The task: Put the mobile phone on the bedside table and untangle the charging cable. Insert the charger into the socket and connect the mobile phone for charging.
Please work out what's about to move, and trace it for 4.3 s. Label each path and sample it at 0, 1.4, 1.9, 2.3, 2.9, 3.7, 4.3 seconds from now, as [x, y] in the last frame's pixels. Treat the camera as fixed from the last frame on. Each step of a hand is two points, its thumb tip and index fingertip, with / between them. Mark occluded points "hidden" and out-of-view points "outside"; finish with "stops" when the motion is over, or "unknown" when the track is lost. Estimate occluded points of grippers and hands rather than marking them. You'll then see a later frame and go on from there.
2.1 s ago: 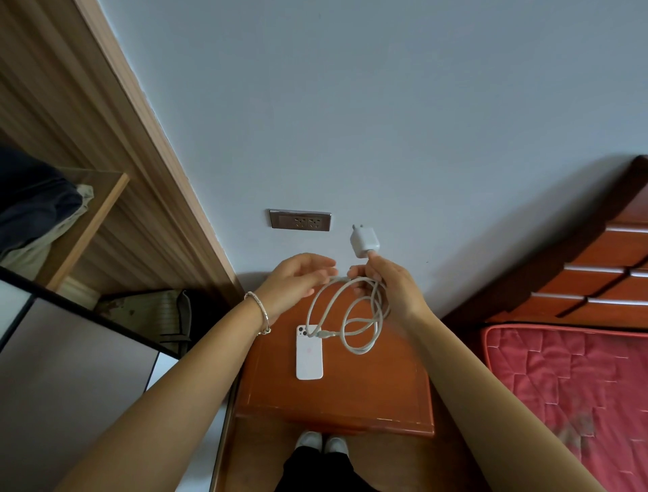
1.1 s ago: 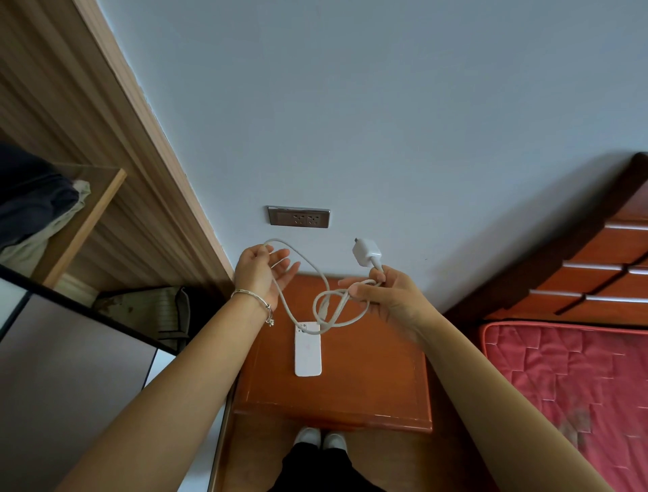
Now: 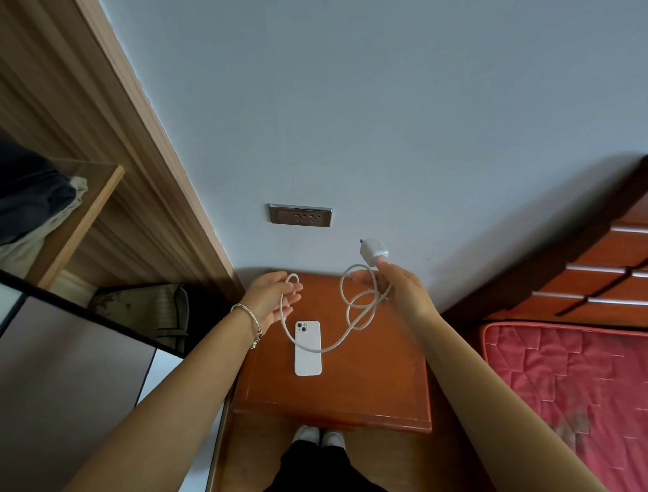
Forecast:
white charger plug: [374, 251] [409, 229] [413, 227] [403, 236] [366, 250] [292, 207] [317, 231]
white charging cable: [348, 321] [326, 320] [337, 354] [331, 350] [333, 367] [267, 284] [268, 298]
left hand: [294, 288]/[293, 275] [274, 299]/[280, 301] [263, 307]/[262, 301] [245, 320]/[252, 306] [252, 307]/[260, 294] [282, 283]/[287, 269] [259, 308]/[260, 305]
right hand: [374, 262]/[360, 275] [412, 243]/[418, 272] [414, 241]/[414, 268] [399, 253]/[378, 258] [377, 258]/[353, 262] [297, 205]/[272, 213] [316, 232]/[308, 241]

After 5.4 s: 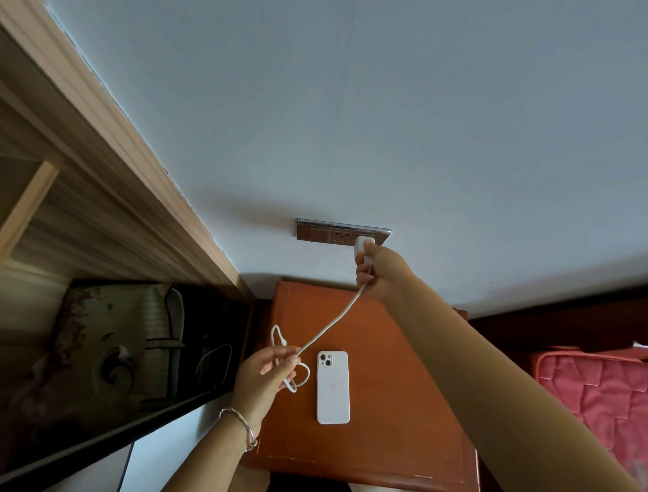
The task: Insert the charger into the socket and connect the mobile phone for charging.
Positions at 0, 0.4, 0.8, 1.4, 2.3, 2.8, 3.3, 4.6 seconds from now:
white charging cable: [307, 346] [302, 334] [300, 328] [295, 318] [298, 341] [308, 365] [307, 381] [305, 364]
left hand: [296, 357]/[299, 351] [289, 345]/[294, 339] [286, 342]/[292, 336] [277, 336]/[284, 329] [283, 354]/[288, 346] [259, 379]/[276, 372] [264, 393]/[265, 386] [318, 427]/[323, 427]
right hand: [364, 246]/[362, 254] [360, 245]/[360, 250] [359, 245]/[359, 250] [358, 247]/[355, 256] [359, 255]/[350, 262] [378, 290]/[374, 298] [356, 342]/[347, 344] [360, 372]/[351, 371]

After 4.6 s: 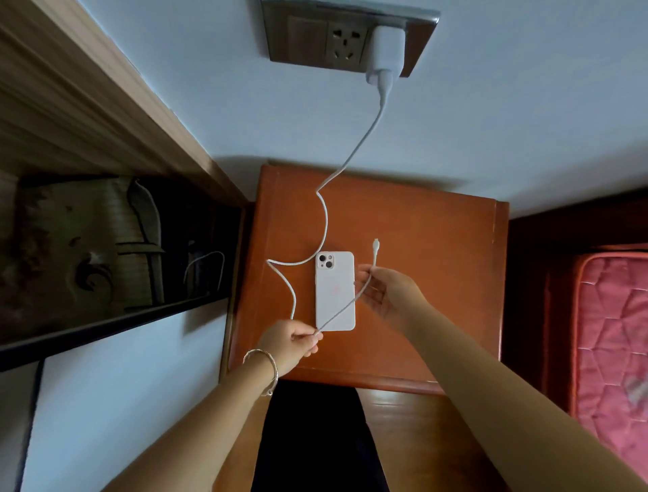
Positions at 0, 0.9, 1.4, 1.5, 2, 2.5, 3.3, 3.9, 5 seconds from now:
white smartphone: [335, 290] [335, 290] [331, 287] [328, 286] [312, 292] [301, 275] [304, 250] [307, 251] [317, 278]
white charging cable: [299, 263] [304, 254] [303, 252] [300, 253] [306, 251] [315, 236] [321, 216] stops
left hand: [316, 333]/[322, 333] [306, 307]/[308, 293] [327, 291]/[314, 279] [331, 287]/[316, 278] [321, 296]/[321, 288] [297, 284]/[304, 275] [295, 258]/[301, 247] [297, 258]/[303, 249] [304, 285]/[311, 271]
right hand: [369, 273]/[358, 272] [374, 277]/[363, 282] [368, 272]/[357, 277] [360, 269]/[349, 275] [339, 288]/[330, 295] [361, 276]/[350, 284] [339, 299]/[329, 313] [342, 298]/[333, 312] [361, 266]/[344, 274]

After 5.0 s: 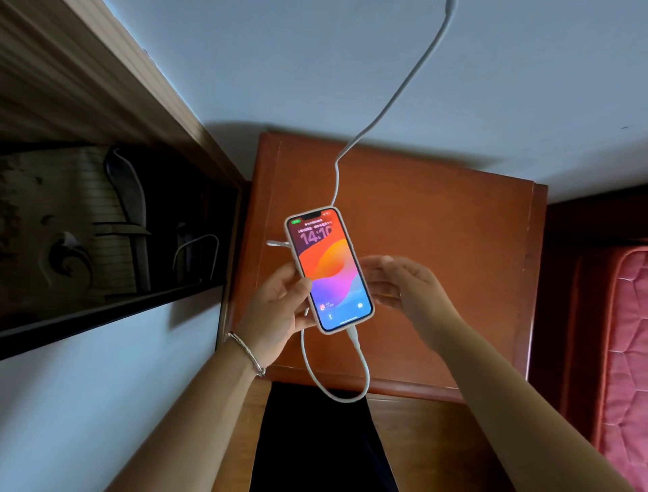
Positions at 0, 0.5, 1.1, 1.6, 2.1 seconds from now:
white smartphone: [329, 270] [351, 266] [355, 265] [361, 269] [357, 264]
left hand: [312, 279]/[320, 261] [323, 270]/[331, 257] [328, 266]/[338, 250] [330, 269]/[334, 260] [326, 267]/[331, 252]
right hand: [381, 256]/[358, 265] [381, 253]/[367, 252] [388, 252]/[373, 253] [393, 259]/[387, 265] [388, 269]/[377, 260]

